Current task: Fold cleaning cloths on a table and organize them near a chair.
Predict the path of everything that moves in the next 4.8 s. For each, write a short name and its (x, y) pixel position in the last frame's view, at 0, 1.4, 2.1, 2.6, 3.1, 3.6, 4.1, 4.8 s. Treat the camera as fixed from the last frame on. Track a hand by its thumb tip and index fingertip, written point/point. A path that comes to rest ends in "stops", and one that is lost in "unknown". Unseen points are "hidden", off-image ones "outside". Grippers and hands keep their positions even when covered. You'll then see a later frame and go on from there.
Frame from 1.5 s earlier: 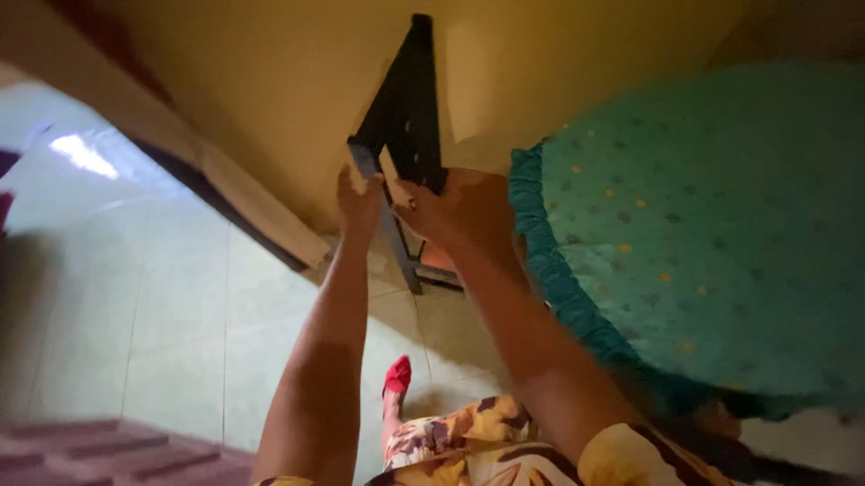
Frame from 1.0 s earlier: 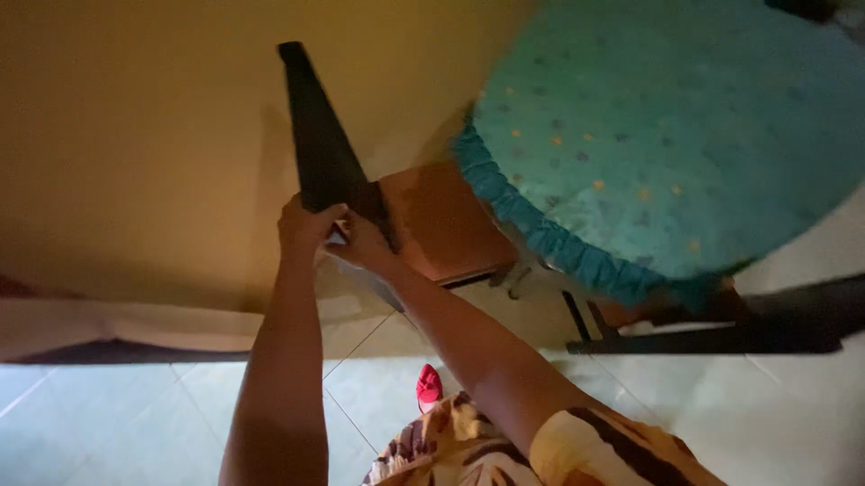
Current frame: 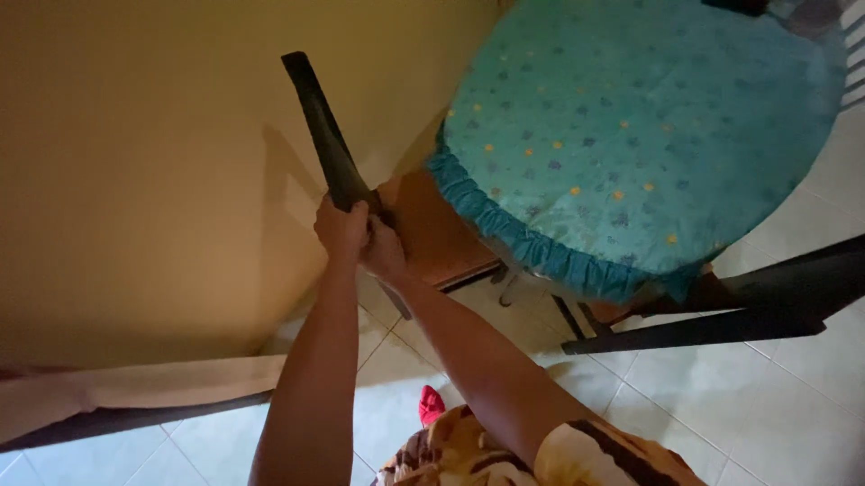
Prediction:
dark wooden chair with brown seat: (376, 203) (385, 174) (385, 174) (385, 174) (385, 174) (385, 174) (385, 174) hidden
left hand: (363, 204)/(343, 191) (456, 209)/(460, 176) (458, 266)/(474, 253) (487, 271)/(506, 252) (525, 279)/(537, 263) (641, 264)/(643, 248) (740, 238)/(743, 222) (841, 175)/(836, 156)
right hand: (343, 245)/(358, 219) (485, 234)/(492, 220) (491, 249)/(495, 250) (495, 269)/(500, 250) (550, 270)/(551, 275) (658, 258)/(665, 235) (802, 223)/(811, 201) outside

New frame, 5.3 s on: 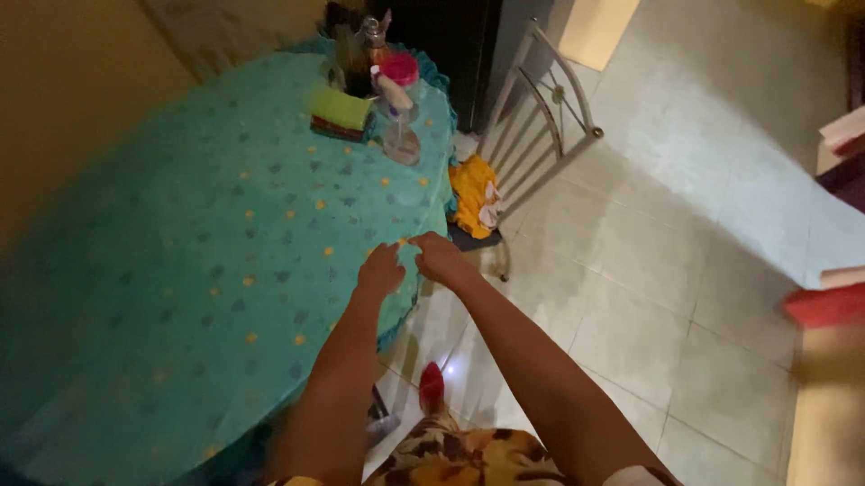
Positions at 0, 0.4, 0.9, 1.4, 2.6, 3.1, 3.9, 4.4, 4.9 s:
stack of folded cloths, green on top: (341, 113) (341, 113) (341, 113) (341, 113) (341, 113) (330, 119) (340, 94) (329, 73) (316, 43)
clear spray bottle: (399, 121) (399, 121) (399, 121) (399, 121) (387, 122) (390, 136) (391, 123) (381, 121) (372, 120)
left hand: (402, 261)/(398, 239) (414, 231)/(401, 213) (416, 211)/(407, 207) (432, 195)/(419, 180) (393, 142)/(376, 123) (345, 137)/(351, 152) (350, 117)/(345, 134) (341, 118)/(340, 128) (342, 133)/(329, 142)
right hand: (419, 255)/(410, 238) (410, 231)/(404, 210) (414, 213)/(413, 207) (442, 178)/(431, 169) (387, 128)/(391, 117) (402, 158)/(415, 152) (393, 135)/(399, 125) (384, 135)/(390, 123) (390, 154)/(401, 155)

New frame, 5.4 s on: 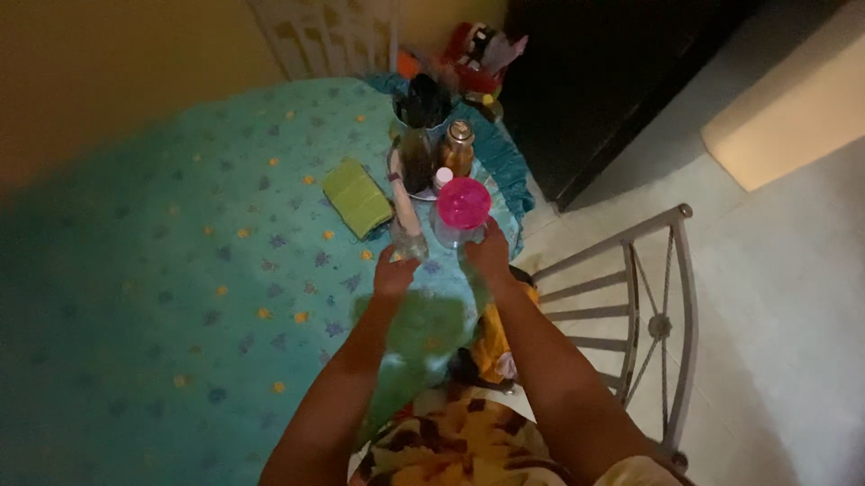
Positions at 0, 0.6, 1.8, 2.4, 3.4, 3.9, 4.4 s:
stack of folded cloths, green on top: (357, 197) (357, 197) (306, 195) (320, 218) stops
clear spray bottle: (407, 227) (372, 234) stops
clear jar with pink lid: (461, 215) (410, 218) stops
left hand: (419, 258)/(397, 241) (399, 265)/(381, 241) (321, 226)/(301, 229) (354, 311)/(355, 297) (475, 312)/(462, 293) (507, 277)/(497, 262) (498, 222)/(483, 207)
right hand: (467, 236)/(481, 218) (456, 242)/(458, 216) (368, 305)/(352, 282) (383, 331)/(366, 311) (486, 321)/(477, 300) (524, 279)/(509, 259) (496, 217)/(489, 205)

